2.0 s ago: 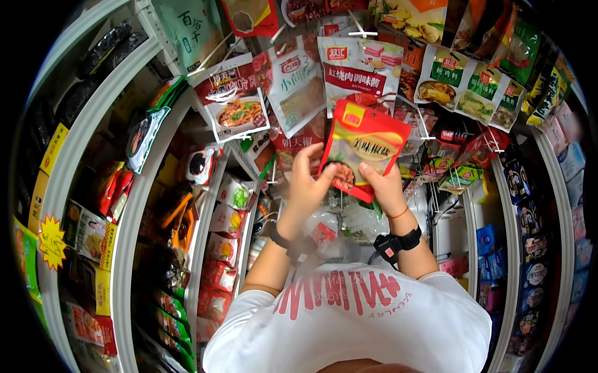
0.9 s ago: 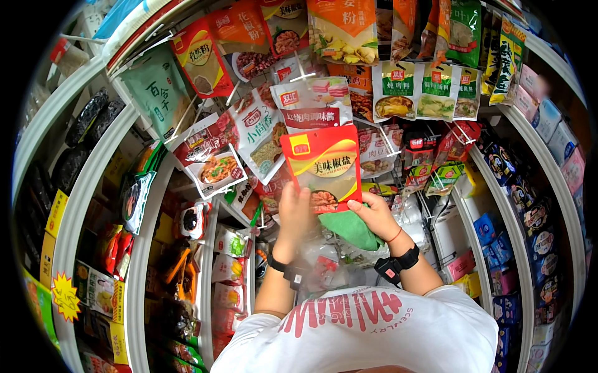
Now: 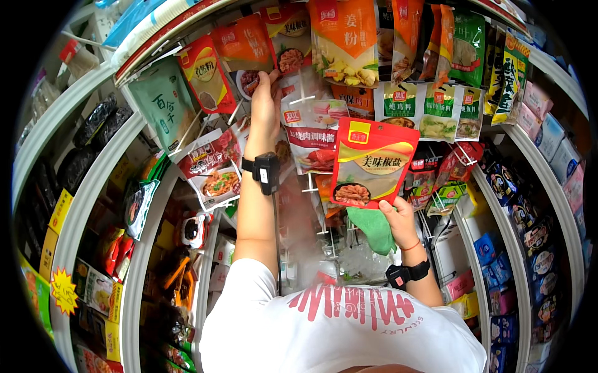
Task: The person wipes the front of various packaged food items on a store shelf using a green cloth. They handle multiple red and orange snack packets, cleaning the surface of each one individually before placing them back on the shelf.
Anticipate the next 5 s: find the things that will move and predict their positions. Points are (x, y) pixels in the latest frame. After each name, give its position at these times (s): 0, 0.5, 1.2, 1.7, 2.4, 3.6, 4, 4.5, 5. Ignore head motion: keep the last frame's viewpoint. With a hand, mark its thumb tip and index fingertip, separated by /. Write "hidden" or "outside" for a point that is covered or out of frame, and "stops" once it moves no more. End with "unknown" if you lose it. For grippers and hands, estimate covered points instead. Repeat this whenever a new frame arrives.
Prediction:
green cloth: (373, 228) (376, 226) (368, 239) (353, 245) (345, 248) (386, 275) (429, 223) (434, 242) (418, 241)
stack of red pepper-salt packets: (372, 163) (379, 161) (363, 175) (349, 180) (364, 179) (380, 175) hidden hidden hidden
red pepper-salt packet: (290, 39) (289, 34) (283, 40) (255, 70) (305, 176) (368, 219) (387, 223) (386, 213) (390, 226)
left hand: (260, 74)/(276, 69) (278, 60)/(293, 61) (244, 72)/(269, 56) (218, 133)/(241, 97) (261, 219)/(277, 200) (348, 211)/(359, 209) (375, 217)/(386, 216) (364, 199)/(377, 201) (374, 211)/(382, 218)
right hand: (381, 203)/(375, 198) (386, 200)/(380, 196) (377, 213)/(370, 209) (360, 219)/(353, 215) (354, 218)/(346, 214) (385, 251)/(382, 244) (426, 232)/(435, 220) (443, 245)/(444, 234) (421, 237)/(423, 222)

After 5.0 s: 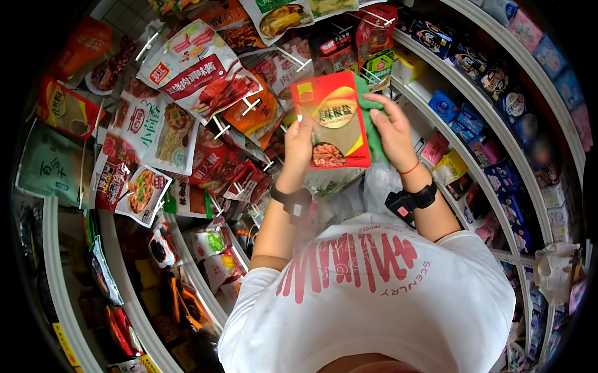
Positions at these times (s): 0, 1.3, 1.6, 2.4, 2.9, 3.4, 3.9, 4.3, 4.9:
green cloth: (372, 121) (380, 76) (348, 132) (354, 170) (376, 164) (337, 175) (314, 167) (322, 149) (329, 139)
stack of red pepper-salt packets: hidden (331, 122) (319, 114) (333, 103) (359, 95) (287, 130) (274, 100) (315, 68) (310, 65)
red pepper-salt packet: (331, 120) hidden hidden (295, 101) (267, 126) (205, 122) (199, 100) (235, 34) (99, 20)
left hand: (305, 115)/(319, 117) (315, 136)/(328, 132) (310, 128)/(324, 117) (329, 143)/(310, 109) (259, 149)/(252, 118) (235, 165)/(226, 133) (227, 161)/(223, 152) (216, 116)/(222, 104) (103, 68)/(112, 56)
right hand: (373, 115)/(366, 99) (385, 108)/(378, 90) (367, 136)/(356, 137) (344, 144)/(338, 122) (370, 124)/(351, 116) (313, 144)/(297, 144) (295, 130)/(276, 125) (318, 104)/(297, 95) (322, 98)/(306, 101)

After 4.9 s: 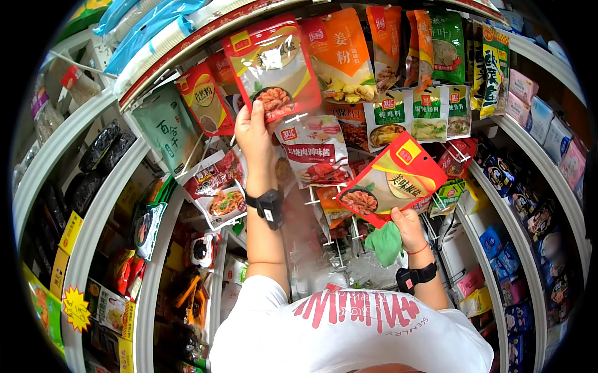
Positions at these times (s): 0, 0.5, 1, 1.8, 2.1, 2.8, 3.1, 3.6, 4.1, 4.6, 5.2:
green cloth: (384, 242) (389, 245) (385, 247) (375, 240) (367, 233) (374, 238) (373, 237) (370, 240) (367, 246) (356, 250) (357, 234)
stack of red pepper-salt packets: (394, 181) (397, 184) (387, 186) (379, 176) (351, 165) (285, 69) stops
left hand: (255, 102)/(264, 97) (269, 97)/(276, 95) (268, 96)/(275, 92) (332, 182)/(338, 168) (324, 193)/(334, 176) (276, 85)/(268, 65) (278, 85)/(267, 66) (279, 93)/(266, 78) (283, 109)/(305, 97) (223, 136)/(211, 122) (270, 146)/(267, 142)
right hand: (392, 210)/(381, 208) (396, 212)/(385, 210) (389, 214)/(378, 213) (381, 206)/(370, 200) (371, 200)/(364, 191) (378, 203)/(371, 200) (376, 203)/(368, 202) (371, 207)/(363, 206) (369, 211)/(361, 211) (355, 216)/(348, 217) (360, 199)/(357, 188)

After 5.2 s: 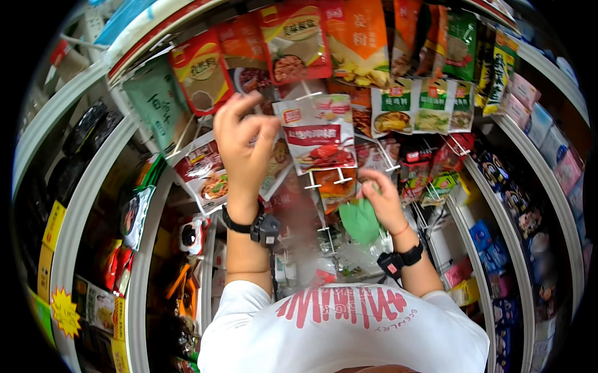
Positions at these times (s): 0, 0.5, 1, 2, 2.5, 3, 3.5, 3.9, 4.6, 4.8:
green cloth: (360, 221) (364, 124) (378, 129) (417, 219) (373, 243) (407, 257) (467, 265) (448, 284) (443, 251) (431, 240)
orange ginger powder packet: (357, 42) (359, 38) (373, 41) (393, 210) (366, 216) (394, 229) (451, 253) (456, 240) (454, 192) (439, 179)
left hand: (278, 124)/(273, 120) (303, 199)/(301, 198) (300, 220)/(298, 212) (385, 233)/(388, 222) (359, 241)/(361, 229) (377, 257)/(383, 241) (419, 265)/(424, 250) (425, 251)/(422, 243) (404, 175)/(399, 162) (347, 94)/(341, 87)
right hand: (364, 185)/(361, 174) (376, 79)/(373, 74) (410, 83)/(398, 80) (398, 219)/(412, 193) (382, 266)/(370, 261) (386, 267)/(381, 255) (480, 246)/(474, 231) (455, 257)/(452, 241) (448, 220)/(443, 213) (436, 209)/(431, 202)

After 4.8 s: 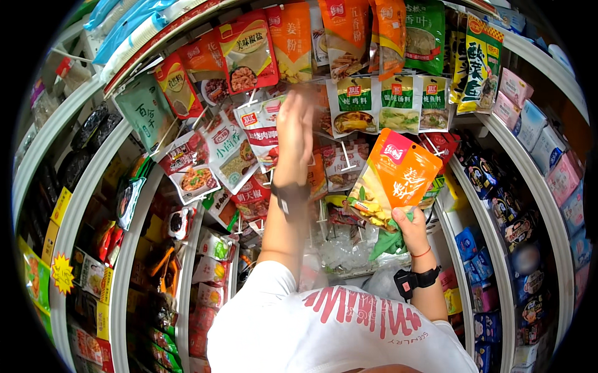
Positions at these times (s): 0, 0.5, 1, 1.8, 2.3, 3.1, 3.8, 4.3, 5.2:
green cloth: (388, 243) (385, 238) (389, 236) (387, 240) (385, 252) (403, 272) (467, 244) (444, 260) (429, 252)
orange ginger powder packet: (393, 180) (387, 174) (394, 170) (390, 173) (384, 186) (433, 207) (407, 199) (387, 179) hidden
orange ginger powder packet: (291, 42) (291, 42) (290, 41) (287, 44) (291, 43) (378, 183) (421, 236) (415, 212) (408, 230)
left hand: (296, 97)/(299, 90) (306, 83)/(281, 69) (276, 47)/(276, 43) (272, 52)/(261, 57) (275, 53)/(259, 39) (359, 188)/(352, 163) (411, 232)/(412, 233) (394, 206)/(401, 210) (395, 213)/(394, 221)
right hand: (395, 211)/(393, 204) (391, 204)/(388, 197) (398, 200)/(395, 192) (395, 203)/(391, 195) (389, 217)/(385, 206) (421, 235)/(420, 226) (459, 248)/(475, 237) (457, 243)/(463, 232) (434, 229)/(433, 215)

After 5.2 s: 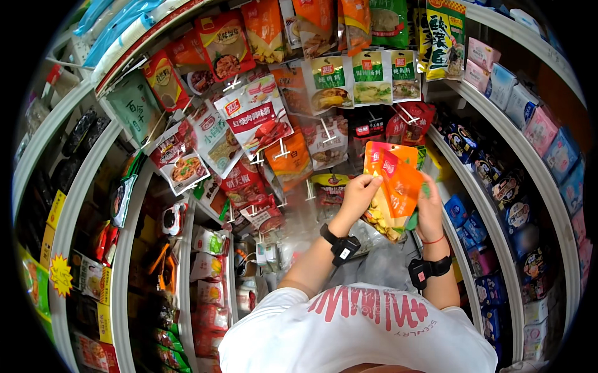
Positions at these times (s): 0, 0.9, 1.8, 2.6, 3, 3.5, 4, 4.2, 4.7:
green cloth: (417, 210) (397, 232) (377, 233) (389, 222) (386, 217) (382, 218) (384, 230) (389, 232) (405, 249)
orange ginger powder packet: hidden (329, 159) (355, 148) (369, 132) (367, 128) (360, 131) (362, 142) hidden hidden
orange ginger powder packet: (393, 193) (365, 182) (382, 174) (397, 161) (394, 156) (388, 157) (390, 170) (405, 172) (429, 161)
orange ginger powder packet: (263, 31) (263, 31) (263, 31) (268, 26) (268, 25) (269, 35) (281, 44) (358, 103) (410, 195)
left hand: (378, 179)/(378, 187) (343, 176)/(348, 185) (279, 80)/(267, 74) (268, 54)/(276, 63) (269, 55)/(274, 56) (273, 67)/(267, 58) (273, 80)/(271, 72) (332, 135)/(332, 120) (362, 207)/(359, 198)
right hand: (418, 186)/(415, 174) (405, 194)/(405, 195) (380, 196)/(377, 188) (395, 183)/(391, 176) (392, 178)/(389, 170) (388, 179)/(384, 171) (390, 191)/(386, 183) (403, 192)/(399, 185) (408, 211)/(408, 203)

